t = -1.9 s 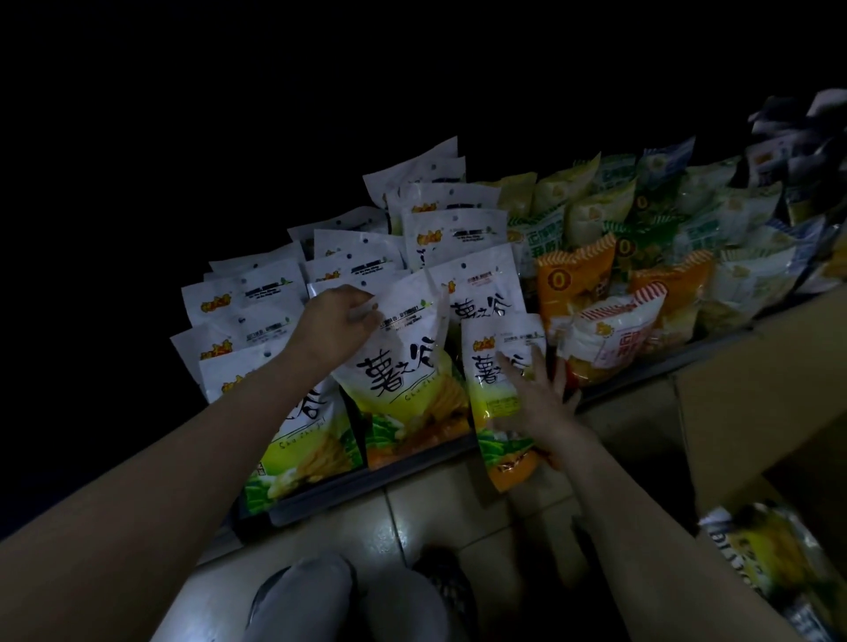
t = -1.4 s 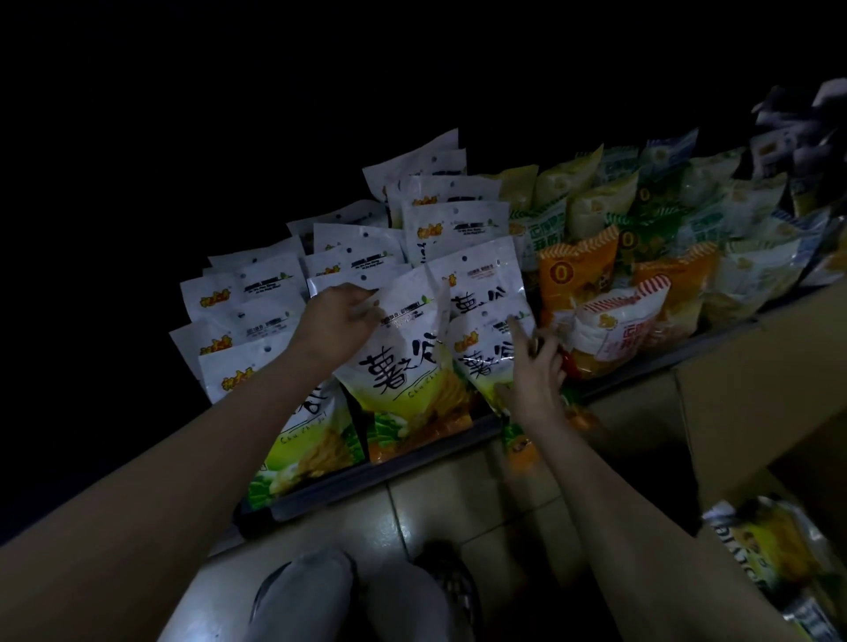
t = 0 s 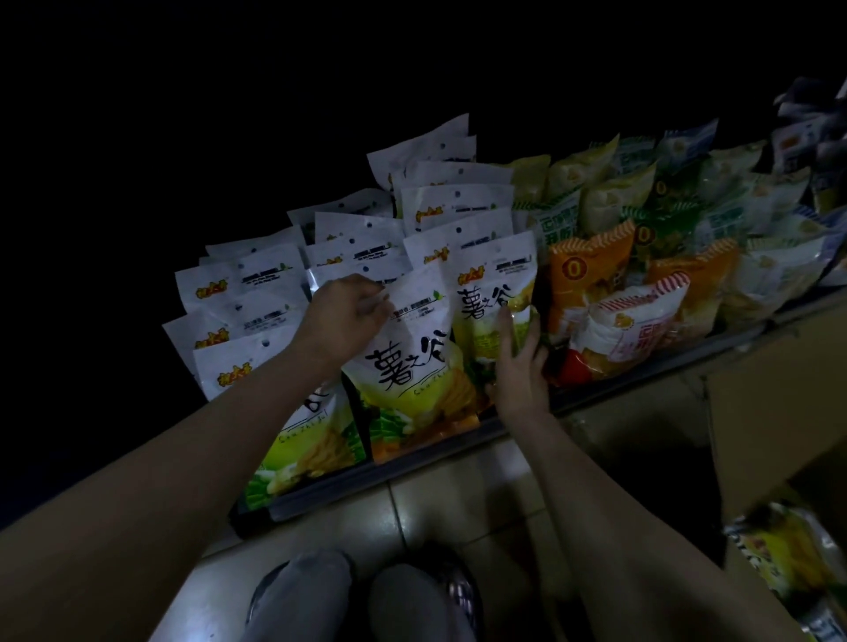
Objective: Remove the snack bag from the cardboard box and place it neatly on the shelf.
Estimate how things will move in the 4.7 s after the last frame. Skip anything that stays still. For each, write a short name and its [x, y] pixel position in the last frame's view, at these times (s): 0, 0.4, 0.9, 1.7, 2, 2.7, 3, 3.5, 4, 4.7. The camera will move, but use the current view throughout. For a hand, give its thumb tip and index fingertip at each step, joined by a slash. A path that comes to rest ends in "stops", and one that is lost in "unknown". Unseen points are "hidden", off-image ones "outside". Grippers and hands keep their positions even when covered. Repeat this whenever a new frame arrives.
white and yellow-green snack bag: [288, 421] [288, 421] [288, 421] [275, 392] [283, 401] [271, 372] [281, 390] [274, 398] stops
large cardboard box with open flaps: [794, 477] [794, 477] [794, 477] [794, 477] [794, 477] [794, 477] [794, 477] [794, 477] [794, 477] outside
left hand: [387, 297]/[385, 296] [383, 293]/[379, 285] [379, 316]/[379, 302] [297, 437]/[228, 413] [289, 482]/[229, 401] [288, 445]/[227, 376] [290, 458]/[244, 402] [250, 434]/[188, 355] [380, 334]/[323, 229] [828, 525]/outside
right hand: [488, 384]/[509, 306] [518, 371]/[496, 302] [411, 359]/[417, 315] [273, 403]/[315, 318] [268, 471]/[293, 359] [275, 427]/[283, 325] [291, 437]/[284, 344] [339, 435]/[283, 370] [619, 434]/[613, 317] outside/[806, 568]

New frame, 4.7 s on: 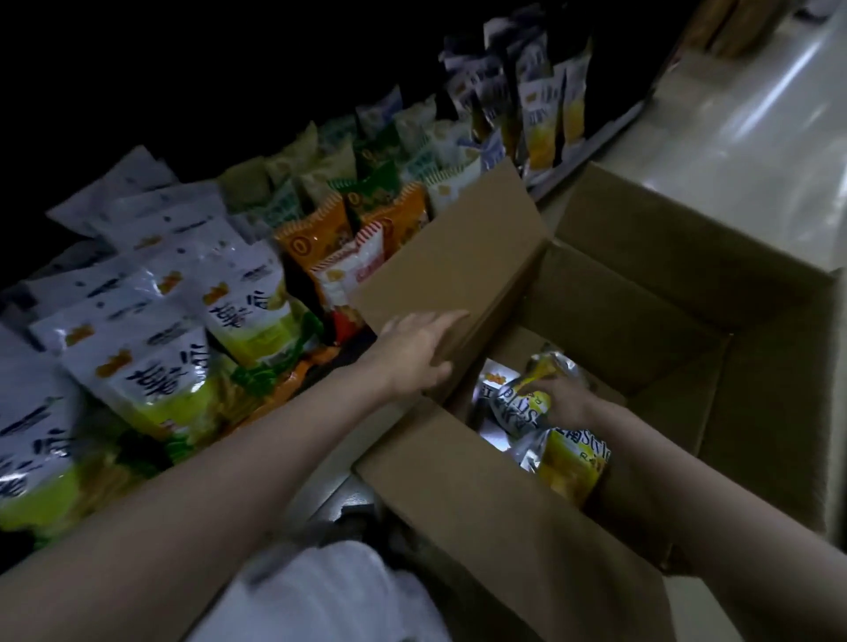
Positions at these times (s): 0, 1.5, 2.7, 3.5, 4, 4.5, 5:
white and yellow-green snack bag: [495, 397] [277, 260] outside outside stops
silver and yellow Style snack bag: [536, 390] [370, 298] outside outside outside outside outside
large cardboard box with open flaps: [609, 397] [519, 332] stops
left hand: [453, 358]/[468, 301] [260, 256]/[270, 270] outside outside outside outside outside
right hand: [540, 421]/[517, 389] [356, 232]/[378, 242] outside outside outside outside outside

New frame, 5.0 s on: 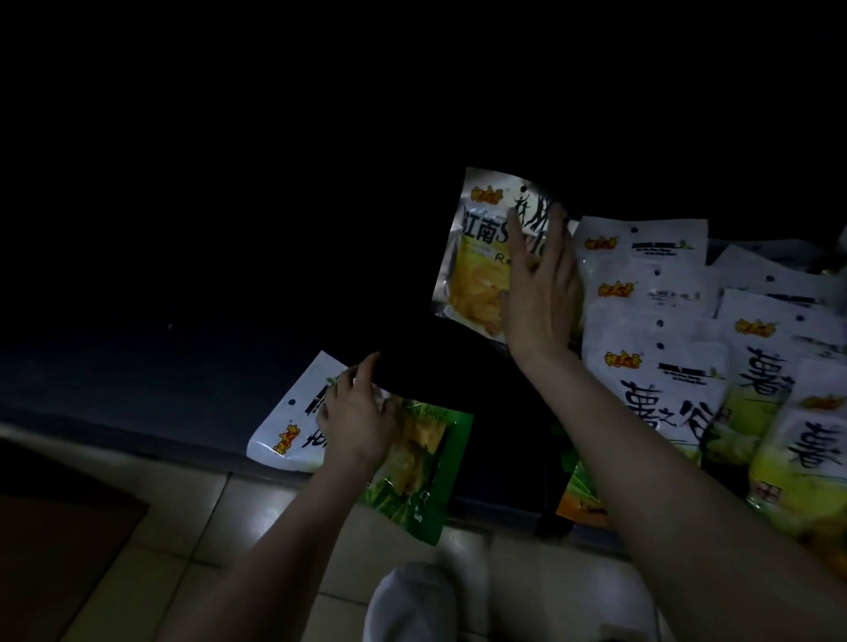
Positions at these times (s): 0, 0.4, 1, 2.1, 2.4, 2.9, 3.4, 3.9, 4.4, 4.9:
white and yellow-green snack bag: [364, 443] [366, 443] [379, 446] [839, 471] [819, 461] [790, 440] [829, 459] stops
left hand: [387, 395]/[372, 346] [391, 410]/[352, 378] [393, 447]/[326, 436] [811, 579]/[841, 475] [778, 554]/[825, 463] [764, 529]/[809, 443] [840, 467]/outside outside outside outside
right hand: [515, 280]/[516, 209] [480, 368]/[483, 330] [418, 458]/[422, 377] [823, 542]/outside [795, 546]/outside [778, 535]/outside outside outside outside outside

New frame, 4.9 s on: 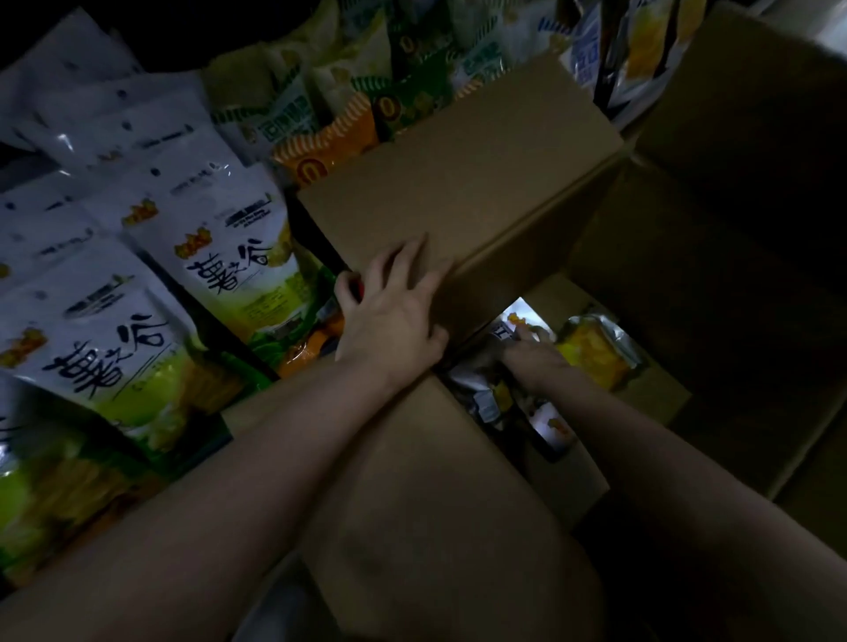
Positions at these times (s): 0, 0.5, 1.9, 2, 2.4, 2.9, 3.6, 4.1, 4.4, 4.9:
silver and yellow Style snack bag: [582, 360] [552, 326] [597, 318] [648, 257] outside outside outside outside outside outside
silver and yellow Style snack bag: [483, 390] [483, 390] hidden hidden hidden hidden outside outside outside outside
large cardboard box with open flaps: [582, 357] [601, 375] [666, 398] [653, 407] [653, 407] [653, 407] hidden hidden hidden hidden
left hand: [443, 321]/[451, 245] [447, 324]/[454, 246] [517, 277]/[529, 156] [541, 231]/[549, 75] unknown
right hand: [517, 358]/[499, 348] [586, 268]/[584, 267] [634, 271]/[643, 266] [688, 199]/[706, 190] unknown

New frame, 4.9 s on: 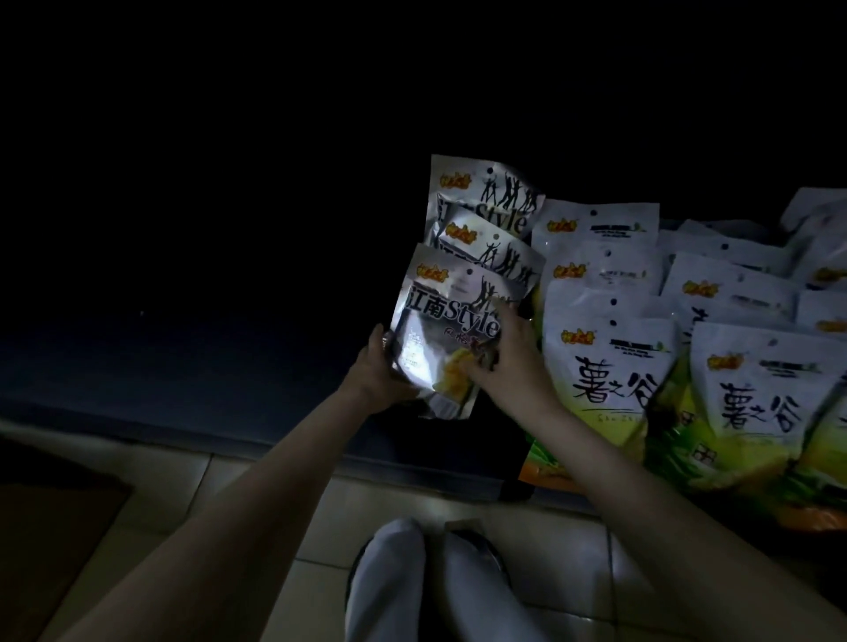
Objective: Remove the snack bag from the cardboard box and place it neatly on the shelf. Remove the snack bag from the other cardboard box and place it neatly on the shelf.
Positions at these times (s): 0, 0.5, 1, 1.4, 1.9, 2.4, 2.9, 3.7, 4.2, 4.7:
silver and yellow Style snack bag: [450, 331] [473, 323] [468, 349] [454, 347] [471, 347] [455, 373] stops
left hand: [422, 399]/[374, 327] [450, 393]/[415, 323] [442, 375]/[436, 372] [439, 381]/[435, 338] [450, 397]/[421, 332] outside unknown
right hand: [458, 358]/[488, 293] [476, 383]/[481, 306] [475, 360]/[489, 321] [494, 323]/[508, 309] [477, 385]/[482, 317] [314, 301]/[311, 161] outside outside unknown

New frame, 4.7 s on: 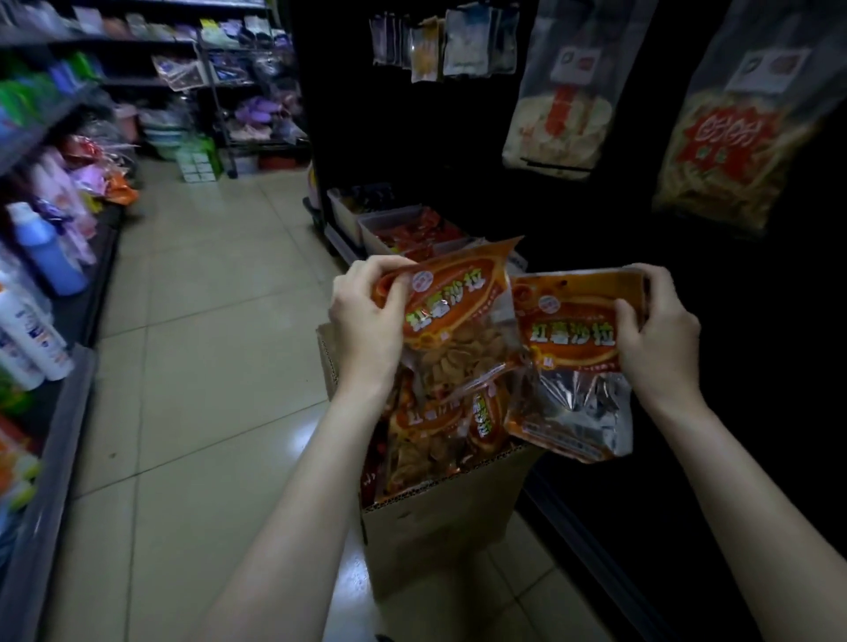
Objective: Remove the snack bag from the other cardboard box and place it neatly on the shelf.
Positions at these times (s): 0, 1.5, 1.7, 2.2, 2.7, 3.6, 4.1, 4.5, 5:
bunch of orange snack bags: [457, 324] [436, 392] [443, 369] [494, 359] [649, 356] [768, 324] [663, 363] [768, 416] outside
bunch of orange snack bags: [576, 360] [636, 438] [629, 410] [724, 390] [814, 523] [754, 500] outside [747, 529] [809, 525]
left hand: [405, 270]/[416, 265] [409, 324]/[403, 313] [432, 301]/[425, 288] [469, 252]/[465, 244] [681, 272]/[681, 273] [749, 312]/[795, 297] [696, 323]/[715, 315] [832, 395]/outside [761, 473]/[735, 423]
right hand: [621, 293]/[624, 267] [673, 365]/[659, 366] [684, 347]/[666, 339] [809, 309]/[779, 302] outside [818, 412]/[815, 394] outside [803, 474]/[801, 461] outside

